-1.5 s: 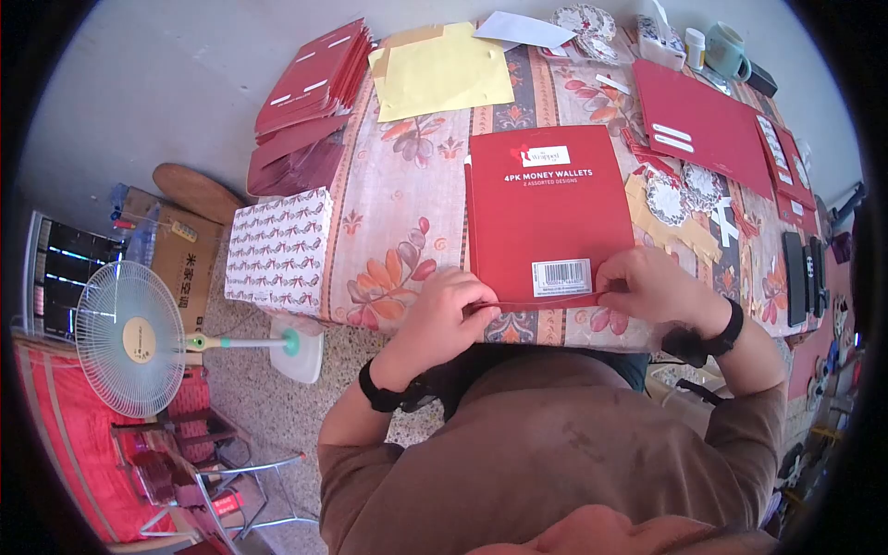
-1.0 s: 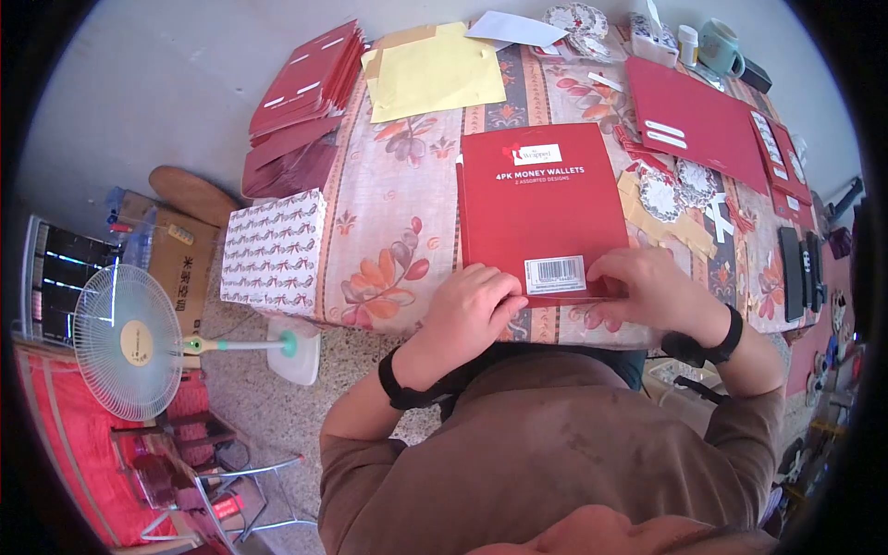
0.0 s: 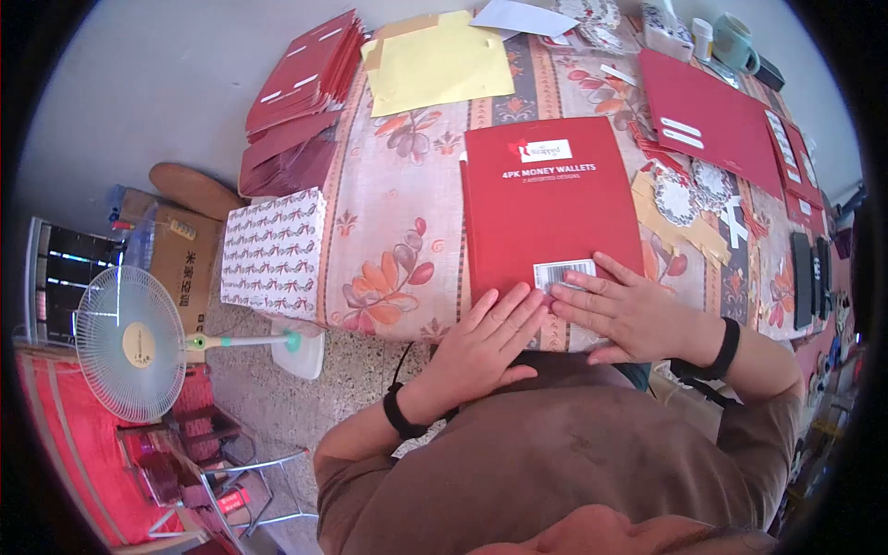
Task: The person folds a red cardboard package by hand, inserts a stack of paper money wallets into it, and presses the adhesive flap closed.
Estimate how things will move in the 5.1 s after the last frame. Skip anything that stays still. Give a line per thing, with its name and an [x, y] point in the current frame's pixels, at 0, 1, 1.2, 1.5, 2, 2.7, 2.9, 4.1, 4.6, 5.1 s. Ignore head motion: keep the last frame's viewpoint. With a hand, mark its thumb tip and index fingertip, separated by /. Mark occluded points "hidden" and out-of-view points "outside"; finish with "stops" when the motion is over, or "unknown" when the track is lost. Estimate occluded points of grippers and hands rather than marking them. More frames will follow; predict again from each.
left hand: [532, 370]/[542, 311] [493, 366]/[484, 317] [493, 342]/[485, 306] [518, 324]/[521, 309] [519, 331]/[517, 323] [553, 323]/[547, 318] [552, 319]/[544, 314] [466, 316]/[461, 305] [481, 317]/[472, 312] [544, 363]/[550, 304]
right hand: [588, 365]/[556, 306] [635, 371]/[625, 292] [632, 360]/[621, 292] [624, 330]/[620, 303] [615, 330]/[617, 317] [602, 325]/[610, 317] [586, 317]/[592, 310] [588, 308]/[592, 304] stops

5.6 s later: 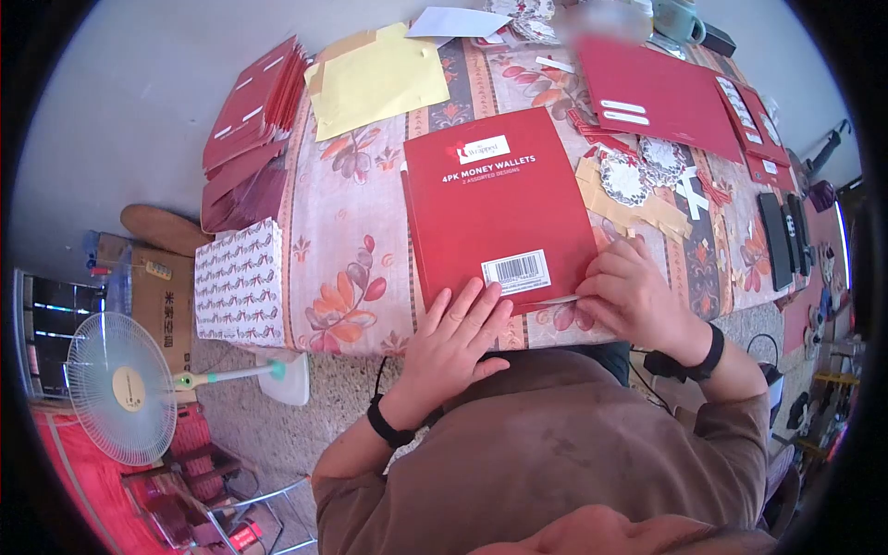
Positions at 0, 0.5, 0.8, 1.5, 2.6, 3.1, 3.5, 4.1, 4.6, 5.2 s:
red cardboard money wallet package: [499, 210] [504, 212] [503, 211] [506, 212] [508, 218] [514, 214] [515, 219] [518, 218] [511, 218] [511, 219]
left hand: [507, 364]/[504, 303] [503, 365]/[503, 304] [502, 367]/[506, 305] [504, 365]/[504, 307] [505, 374]/[506, 312] [505, 372]/[502, 306] [549, 370]/[562, 307] [543, 383]/[565, 308] [527, 380]/[530, 300] [432, 336]/[427, 312]
right hand: [586, 307]/[585, 288] [583, 296]/[596, 292] [595, 303]/[595, 283] [545, 371]/[529, 295] [595, 311]/[587, 275] [599, 301]/[600, 297] [601, 308]/[602, 305] [599, 311]/[594, 285] [572, 381]/[571, 297] [570, 382]/[571, 297]

